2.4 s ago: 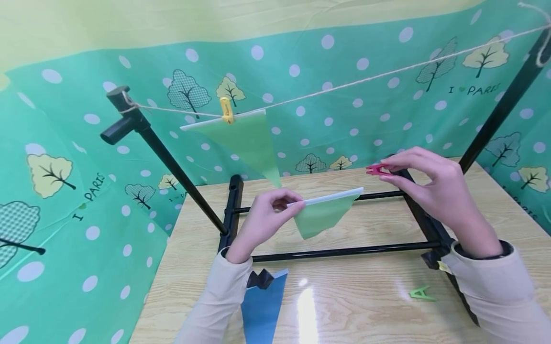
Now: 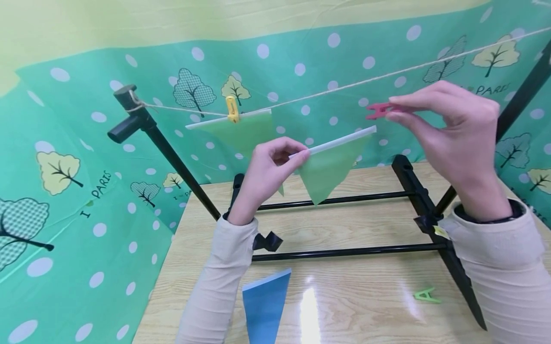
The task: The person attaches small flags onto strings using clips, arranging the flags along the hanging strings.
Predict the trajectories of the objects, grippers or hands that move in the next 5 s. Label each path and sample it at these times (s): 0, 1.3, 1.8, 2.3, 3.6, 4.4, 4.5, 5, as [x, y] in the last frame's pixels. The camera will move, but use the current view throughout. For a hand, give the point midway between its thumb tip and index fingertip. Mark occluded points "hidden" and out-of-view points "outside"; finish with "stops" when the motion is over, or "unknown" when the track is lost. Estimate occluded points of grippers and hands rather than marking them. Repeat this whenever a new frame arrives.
green triangular flag: [331, 164] [324, 142] [325, 140] [324, 136] [320, 131] [315, 132] stops
red clothes clip: [380, 111] [357, 87] [349, 85] [337, 90] [329, 102] [329, 103] [329, 103] [329, 97]
left hand: [305, 154] [300, 129] [303, 125] [301, 123] [296, 116] stops
right hand: [393, 105] [367, 80] [358, 77] [342, 81] [334, 94] [330, 99] [329, 100] [330, 88]

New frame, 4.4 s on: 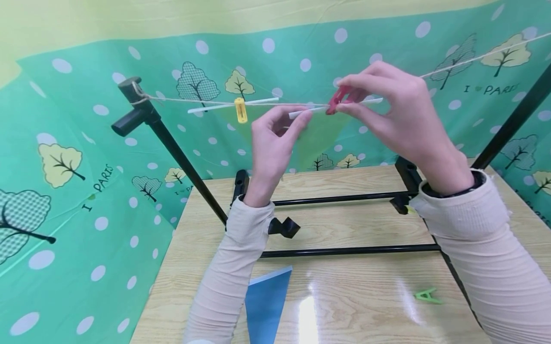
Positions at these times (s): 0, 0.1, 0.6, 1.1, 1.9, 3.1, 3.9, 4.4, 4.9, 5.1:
left hand: [306, 110] [306, 109] [302, 109] [296, 115] [282, 129] [264, 166] [255, 185] [252, 196] [249, 206] [247, 212]
right hand: [339, 96] [339, 96] [341, 84] [352, 87] [363, 108] [382, 150] [392, 173] [403, 186] [407, 199] [409, 204]

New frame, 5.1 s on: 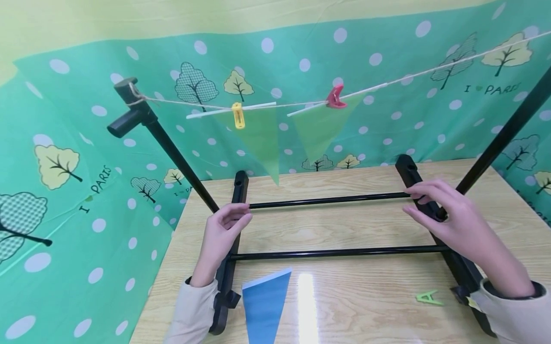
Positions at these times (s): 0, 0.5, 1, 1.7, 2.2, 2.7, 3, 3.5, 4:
left hand: [245, 213] [249, 229] [252, 239] [253, 253] [256, 261] [258, 269] [261, 270] [264, 275] [264, 280]
right hand: [408, 205] [416, 220] [420, 234] [418, 255] [421, 270] [422, 279] [423, 284] [424, 291] [424, 295]

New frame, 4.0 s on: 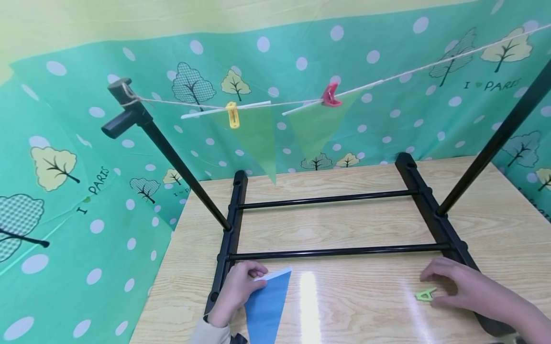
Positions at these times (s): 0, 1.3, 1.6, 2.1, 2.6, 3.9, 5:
blue triangular flag: [266, 304] [272, 299] [271, 297] [273, 293] [275, 291] [278, 283] [284, 268]
green clothes clip: [425, 295] [422, 285] [422, 281] [423, 275] [423, 270] [423, 255] [419, 237]
left hand: [263, 279] [265, 278] [264, 276] [265, 272] [269, 269] [276, 259] [283, 244]
right hand: [424, 294] [422, 292] [420, 287] [421, 281] [421, 273] [428, 261] [424, 239]

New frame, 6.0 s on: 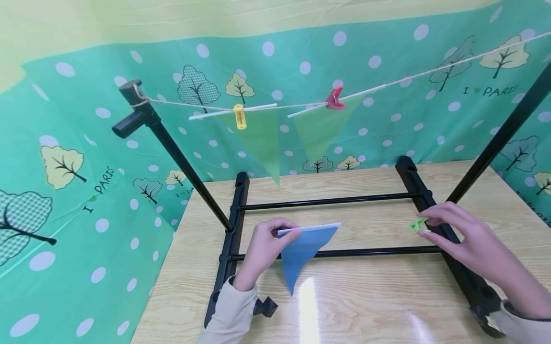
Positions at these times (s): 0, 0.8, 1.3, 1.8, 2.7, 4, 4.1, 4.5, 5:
blue triangular flag: [302, 249] [311, 240] [322, 235] [337, 227] [351, 218] [375, 191] [376, 188] [383, 181] [396, 165]
green clothes clip: [418, 225] [421, 213] [419, 206] [421, 196] [428, 171] [443, 140] [444, 137] [449, 129] [456, 115]
left hand: [298, 232] [308, 223] [319, 220] [332, 215] [348, 202] [367, 178] [369, 175] [374, 167] [384, 152]
right hand: [421, 231] [422, 218] [420, 209] [425, 198] [436, 174] [458, 134] [459, 131] [464, 121] [475, 102]

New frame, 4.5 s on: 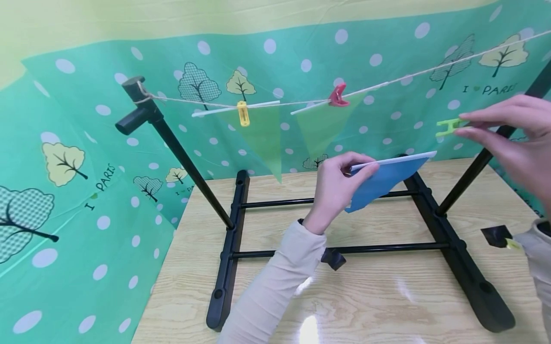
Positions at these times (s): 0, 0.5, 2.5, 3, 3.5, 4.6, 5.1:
blue triangular flag: [385, 178] [399, 162] [421, 124] [419, 120] [421, 116] [421, 111] [419, 107]
green clothes clip: [450, 127] [458, 113] hidden hidden [444, 84] [445, 70] [445, 70]
left hand: [376, 164] [387, 150] [412, 106] [410, 102] [412, 97] [409, 94] [388, 108]
right hand: [465, 119] [476, 100] unknown

